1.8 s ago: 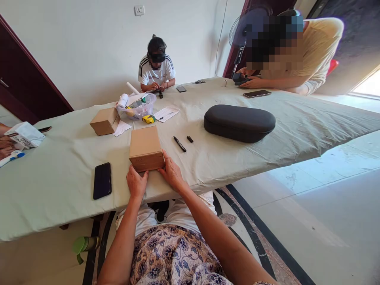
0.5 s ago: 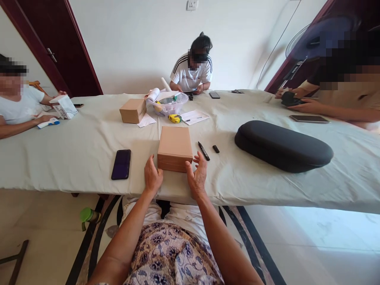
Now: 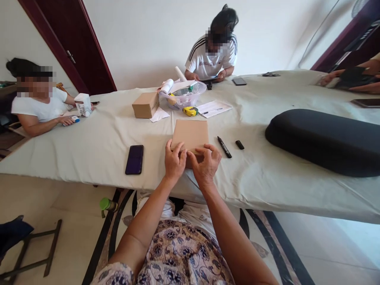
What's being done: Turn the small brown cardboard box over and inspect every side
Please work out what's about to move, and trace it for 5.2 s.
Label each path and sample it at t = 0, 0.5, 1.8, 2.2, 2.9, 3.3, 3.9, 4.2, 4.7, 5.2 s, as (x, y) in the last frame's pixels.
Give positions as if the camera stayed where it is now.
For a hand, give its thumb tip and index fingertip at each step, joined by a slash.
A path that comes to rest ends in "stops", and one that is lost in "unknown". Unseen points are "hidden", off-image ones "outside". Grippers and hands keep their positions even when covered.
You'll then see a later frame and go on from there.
small brown cardboard box: (191, 141) (191, 142) (192, 142) (193, 145) (194, 145) (193, 145) (194, 147) (194, 149) (194, 150) (190, 148)
left hand: (183, 150)/(180, 143) (183, 151)/(181, 144) (175, 154)/(176, 148) (172, 154)/(175, 149) (174, 158)/(173, 148) (174, 162)/(169, 146) (173, 159)/(165, 148) (178, 158)/(163, 146) (190, 164)/(162, 147) (182, 161)/(157, 145)
right hand: (189, 152)/(195, 150) (209, 154)/(201, 151) (186, 150)/(189, 147) (224, 146)/(222, 146) (222, 155)/(220, 155) (216, 163)/(214, 160) (220, 163)/(219, 161) (211, 161)/(224, 154) (194, 163)/(220, 153) (214, 161)/(221, 153)

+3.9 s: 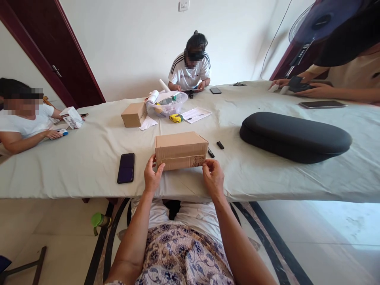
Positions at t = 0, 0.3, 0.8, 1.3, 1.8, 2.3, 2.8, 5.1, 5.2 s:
small brown cardboard box: (181, 150) (181, 152) (181, 153) (177, 151) (171, 156) (173, 156) (176, 149) stops
left hand: (163, 163)/(155, 154) (168, 162)/(153, 152) (179, 167)/(153, 152) (171, 164)/(147, 151) (156, 162)/(143, 151) (156, 161)/(145, 149) (180, 169)/(169, 151) (172, 161)/(174, 152) (172, 160)/(175, 152)
right hand: (205, 163)/(204, 162) (196, 161)/(207, 154) (183, 165)/(204, 154) (199, 161)/(204, 154) (192, 162)/(205, 145) (196, 162)/(202, 155) (199, 154)/(203, 149) (220, 187)/(212, 171) (200, 152)/(202, 139)

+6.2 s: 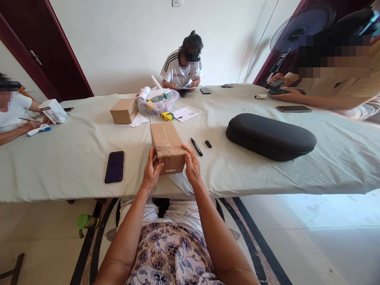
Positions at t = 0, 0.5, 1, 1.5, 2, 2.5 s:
small brown cardboard box: (168, 146) (169, 146) (160, 147) (162, 146) stops
left hand: (162, 162)/(152, 147) (161, 171)/(156, 155) (150, 161)/(150, 152) (154, 160)/(155, 152) stops
right hand: (187, 153)/(180, 146) (188, 153)/(182, 145) (181, 161)/(177, 158) (162, 160)/(181, 144) (179, 154)/(181, 147) (183, 157)/(180, 154)

